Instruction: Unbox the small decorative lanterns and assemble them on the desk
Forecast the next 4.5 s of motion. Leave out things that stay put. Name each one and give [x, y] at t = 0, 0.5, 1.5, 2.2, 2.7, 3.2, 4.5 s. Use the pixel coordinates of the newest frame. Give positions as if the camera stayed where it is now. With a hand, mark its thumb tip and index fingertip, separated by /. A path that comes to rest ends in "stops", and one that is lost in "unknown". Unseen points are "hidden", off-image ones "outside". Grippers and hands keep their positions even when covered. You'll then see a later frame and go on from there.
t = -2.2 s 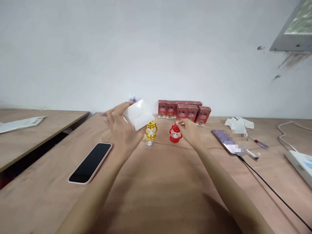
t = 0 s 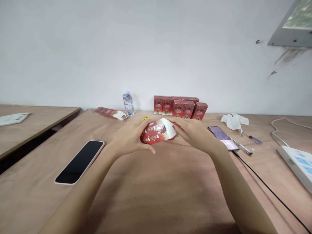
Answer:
red lantern: [166, 130] [166, 130] [166, 130] [172, 129] [160, 140] [154, 144] [152, 151]
red printed lantern box: [156, 132] [155, 139] [104, 129] stops
thin wire lantern handle: hidden hidden hidden hidden [171, 137] [164, 143] [169, 147]
left hand: [157, 151]/[157, 120] [151, 144]/[150, 133] unknown
right hand: [175, 127]/[166, 122] [177, 127]/[172, 132] [174, 131]/[171, 116] [171, 133]/[166, 125] [159, 144]/[165, 130] [164, 147]/[162, 151] [167, 146]/[170, 149]

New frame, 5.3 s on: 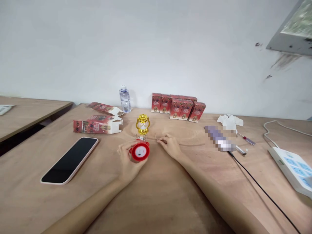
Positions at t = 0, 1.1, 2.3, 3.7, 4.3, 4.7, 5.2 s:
red lantern: [140, 151] [133, 145] [133, 154] stops
small white battery cover: [140, 151] [144, 146] [146, 158] [148, 153] [154, 138] [153, 138] hidden
left hand: [146, 152]/[137, 143] [140, 147]/[142, 141] [145, 153]/[149, 149] [144, 150]/[147, 147] [141, 150]/[146, 146] stops
right hand: [159, 140]/[157, 140] [161, 137]/[162, 139] [146, 154]/[147, 157] [147, 151]/[150, 156] [155, 138]/[155, 137] [152, 139]/[154, 140] [152, 140]/[153, 141]

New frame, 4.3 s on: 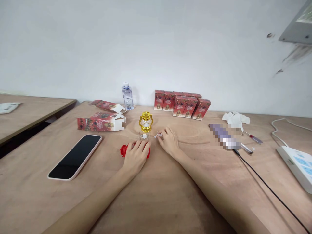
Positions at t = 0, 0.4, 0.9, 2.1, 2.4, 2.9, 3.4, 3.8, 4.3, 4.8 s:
red lantern: [135, 151] [135, 150] [135, 151] [135, 151] [136, 151] [135, 151] [136, 152] [138, 151] [143, 149] [137, 149]
right hand: [158, 135]/[159, 135] [155, 137]/[157, 137] [155, 138]/[157, 138] [156, 139]/[158, 139] [157, 139]/[157, 139] [159, 140]/[159, 141] [160, 136]/[161, 137] [165, 133]/[165, 135] [162, 136]/[160, 133] [146, 150]/[147, 153]

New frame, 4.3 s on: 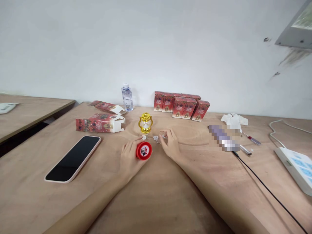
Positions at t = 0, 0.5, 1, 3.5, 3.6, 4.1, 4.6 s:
red lantern: [143, 150] [137, 150] [136, 150] [157, 119] [157, 121] stops
left hand: [147, 150]/[144, 142] [145, 148]/[145, 144] [143, 147]/[144, 143] [164, 125]/[165, 124] [163, 127]/[165, 125] [162, 130]/[163, 125] [155, 127]/[160, 123]
right hand: [161, 137]/[160, 134] [145, 151]/[147, 154] [145, 153]/[147, 155] [159, 135]/[158, 134] [162, 134]/[158, 136] [168, 138]/[166, 138] [172, 137]/[168, 138]

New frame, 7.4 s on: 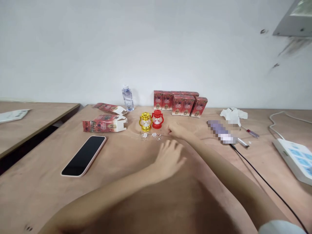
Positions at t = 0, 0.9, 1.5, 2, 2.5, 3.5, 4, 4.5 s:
red printed lantern box: [178, 105] [178, 105] [179, 104] [178, 126] [160, 142] [162, 142] [137, 135] [131, 139]
left hand: [175, 156]/[174, 145] [164, 152]/[166, 146] [164, 153]/[167, 151] [160, 148]/[155, 133] [152, 141]/[152, 139] [158, 150]/[150, 136] [140, 144]/[119, 131] [140, 149]/[137, 137]
right hand: [172, 134]/[170, 137] [161, 127]/[157, 127] [181, 111]/[181, 99] [185, 137]/[195, 126] [188, 140]/[181, 134] [177, 141]/[175, 143] [186, 110]/[185, 112] [170, 123]/[169, 121]

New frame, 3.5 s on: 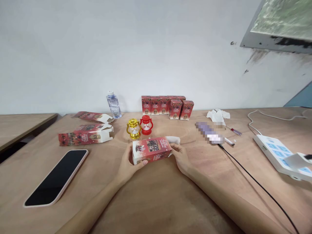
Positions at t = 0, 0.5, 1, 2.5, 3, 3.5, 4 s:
red printed lantern box: [152, 150] [122, 145] [116, 150] [114, 149] [118, 156] [120, 163] [119, 166]
left hand: [147, 159]/[139, 144] [127, 155]/[101, 143] [127, 160]/[122, 147] [131, 159]/[137, 153] [129, 160]/[135, 154] [131, 165]/[137, 162] [134, 175]/[135, 150]
right hand: [167, 147]/[165, 149] [174, 115]/[173, 116] [159, 128]/[157, 127] [141, 166]/[137, 164] [134, 182]/[145, 156] [141, 168]/[137, 170] [138, 164]/[138, 151]

